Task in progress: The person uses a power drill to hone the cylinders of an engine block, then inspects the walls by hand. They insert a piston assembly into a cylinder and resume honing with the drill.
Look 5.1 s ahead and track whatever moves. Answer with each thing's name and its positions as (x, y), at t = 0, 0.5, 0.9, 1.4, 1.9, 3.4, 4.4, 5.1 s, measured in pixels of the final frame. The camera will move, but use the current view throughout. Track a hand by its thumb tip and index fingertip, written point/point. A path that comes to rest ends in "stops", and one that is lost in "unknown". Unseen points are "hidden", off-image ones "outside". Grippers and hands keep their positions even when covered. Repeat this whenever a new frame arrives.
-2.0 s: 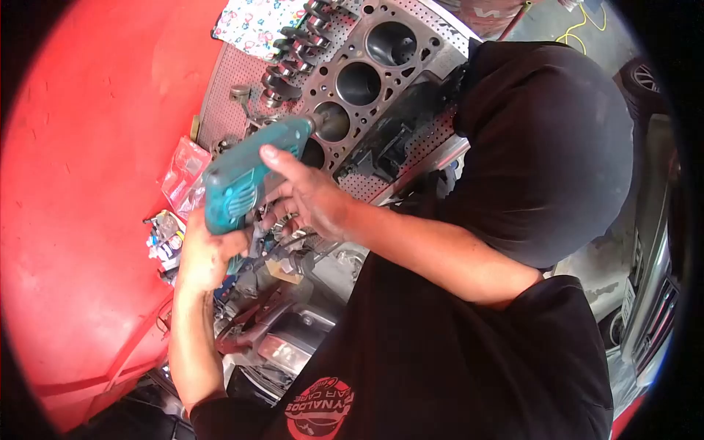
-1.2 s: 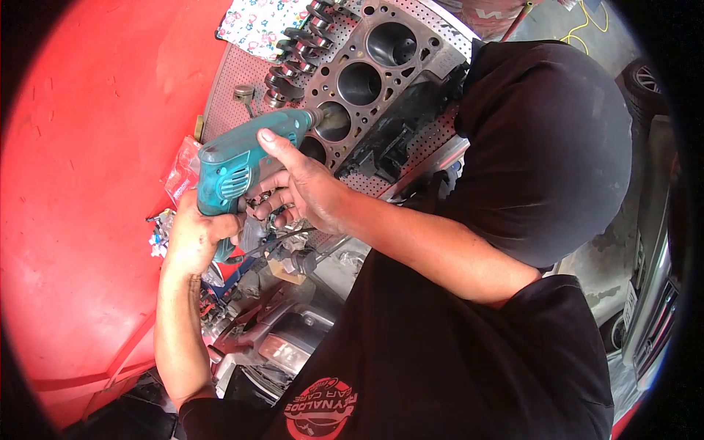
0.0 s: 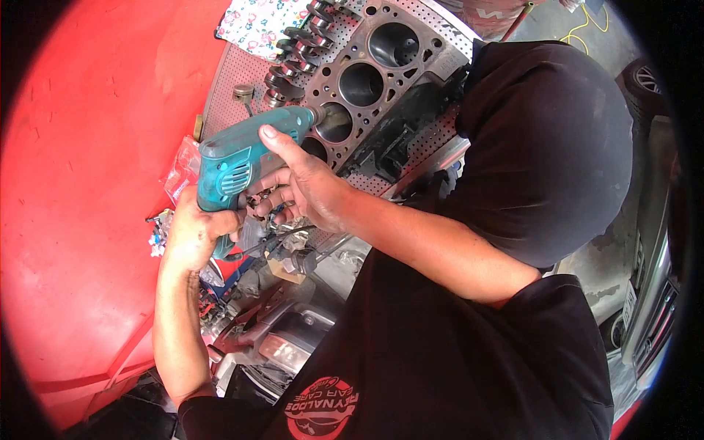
teal power drill with sanding attachment: (250, 148) (251, 146) (255, 146) (246, 152) (246, 154) (241, 172) (242, 298) (254, 277)
left hand: (235, 221)/(241, 203) (235, 219)/(241, 205) (235, 217)/(242, 201) (232, 224)/(238, 206) (230, 227)/(237, 208) (232, 246)/(238, 225) (313, 122)/(284, 130) (322, 110)/(295, 109)
right hand: (270, 125)/(247, 172) (271, 124)/(248, 169) (273, 121)/(249, 167) (264, 128)/(245, 175) (261, 130)/(244, 178) (251, 158)/(242, 191) (263, 343)/(268, 269) (277, 333)/(279, 241)

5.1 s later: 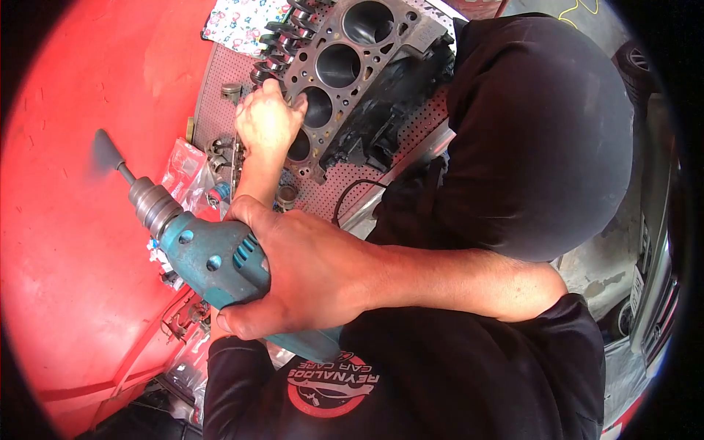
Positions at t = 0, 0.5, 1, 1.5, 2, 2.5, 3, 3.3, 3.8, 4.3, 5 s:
teal power drill with sanding attachment: (218, 262) (215, 268) (207, 263) (211, 266) (208, 257) (210, 235) (225, 230) (213, 216) (214, 205) (236, 232) (259, 218)
left hand: (301, 97)/(274, 97) (271, 143)/(300, 114) (266, 144)/(299, 115) (267, 134)/(295, 109) (269, 129)/(297, 107) (310, 130)/(312, 96) (295, 112)/(302, 86) (293, 103)/(295, 88) (282, 107)/(294, 88) (331, 138)/(332, 118) (300, 107)/(292, 93)
right hand: (239, 322)/(249, 225) (243, 328)/(244, 236) (230, 324)/(234, 230) (235, 323)/(235, 229) (229, 319)/(242, 230) (216, 308)/(223, 199) (220, 288)/(235, 204) (207, 278)/(224, 195) (207, 271)/(222, 185) (240, 288)/(239, 206) (258, 275)/(261, 205)

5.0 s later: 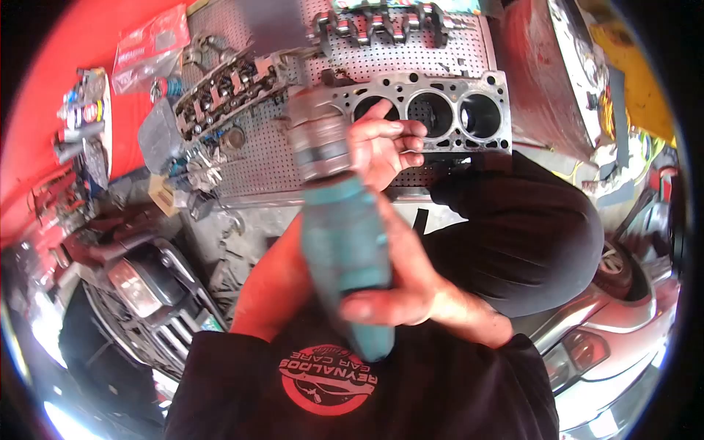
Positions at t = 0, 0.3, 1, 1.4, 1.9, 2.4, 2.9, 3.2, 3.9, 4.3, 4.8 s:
teal power drill with sanding attachment: (347, 236) (434, 255) (340, 284) (300, 378) (293, 377) (356, 406) (405, 402) (411, 398) (412, 359) (276, 205) (243, 189)
left hand: (392, 126)/(395, 107) (397, 136)/(392, 102) (341, 298)/(320, 249) (320, 342)/(308, 319) (315, 351)/(293, 323) (338, 368)/(327, 348) (336, 373)/(341, 357) (332, 369)/(351, 358) (327, 368)/(342, 334) (251, 305)/(237, 256) (215, 290)/(207, 225)
right hand: (348, 312)/(326, 206) (466, 292)/(411, 176) (380, 351)/(316, 208) (396, 112)/(414, 70) (394, 103)/(380, 76) (396, 158)/(383, 130) (316, 145)/(330, 124) (349, 97)/(350, 92) (368, 182)/(379, 147) (315, 313)/(317, 302) (248, 201)/(228, 159)

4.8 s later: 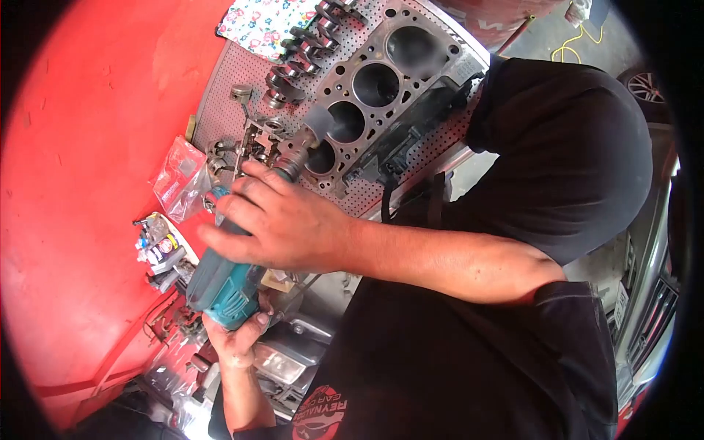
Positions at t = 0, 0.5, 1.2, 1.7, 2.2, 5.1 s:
teal power drill with sanding attachment: (244, 240) (249, 208) (248, 185) (245, 186) (249, 185) (273, 170)
left hand: (265, 316)/(246, 274) (265, 290)/(253, 261) (248, 261)/(247, 231) (243, 265)/(244, 240) (249, 256)/(250, 231) (276, 213)/(277, 189)
right hand: (243, 246)/(208, 229) (266, 208)/(237, 176) (269, 188)/(244, 138) (267, 190)/(240, 140) (272, 193)/(244, 137) (289, 182)/(274, 127)

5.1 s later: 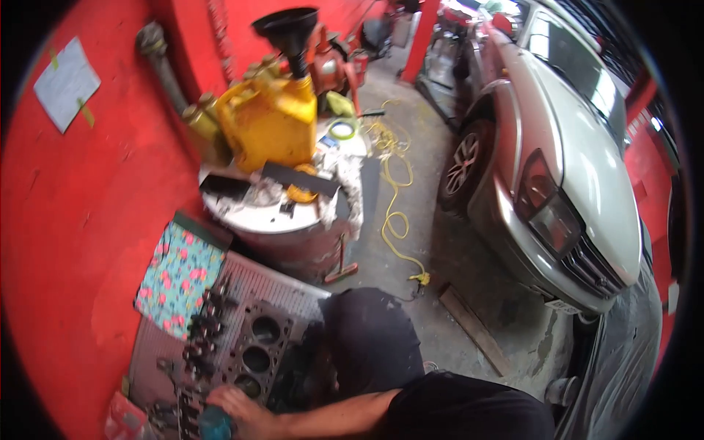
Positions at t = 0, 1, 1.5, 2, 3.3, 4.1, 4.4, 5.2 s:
teal power drill with sanding attachment: (218, 419) (210, 427) (209, 429) (210, 426) (229, 400) (228, 403) (220, 428) (215, 426)
left hand: outside/(224, 431) outside outside outside (242, 431)/(242, 425) (241, 433)/(240, 427) outside outside
right hand: (230, 425)/(211, 396) (227, 430)/(203, 404) (226, 431)/(201, 403) (225, 428)/(203, 402) (240, 408)/(224, 378) (237, 412)/(223, 382) (226, 430)/(207, 408) (225, 428)/(203, 404)

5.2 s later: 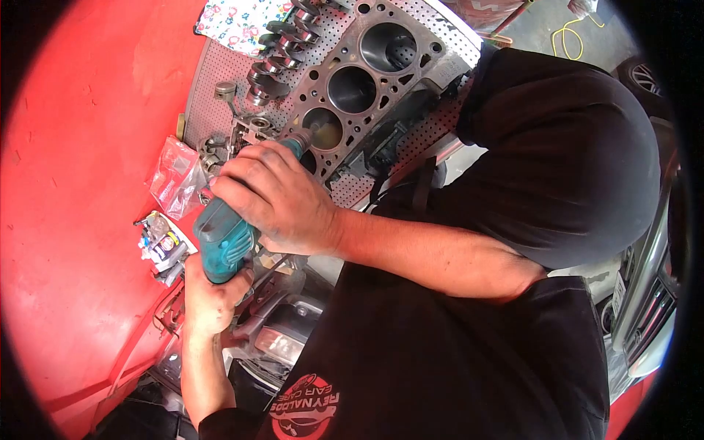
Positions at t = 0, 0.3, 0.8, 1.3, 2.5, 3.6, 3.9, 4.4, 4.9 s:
teal power drill with sanding attachment: (236, 213) (242, 199) (244, 197) (241, 211) (282, 151) (241, 219) (236, 231) (238, 220) (246, 200)
left hand: (246, 272)/(247, 262) (253, 257)/(253, 246) (253, 256)/(253, 245) (250, 265)/(250, 253) (287, 205)/(293, 194) (251, 277)/(251, 265) (246, 295)/(243, 272) (249, 281)/(250, 269) (259, 258)/(258, 248)
right hand: (254, 216)/(216, 184) (263, 203)/(225, 167) (261, 202)/(226, 166) (254, 213)/(221, 179) (296, 171)/(285, 117) (244, 218)/(219, 191) (236, 232)/(209, 206) (242, 221)/(214, 194) (259, 205)/(229, 172)

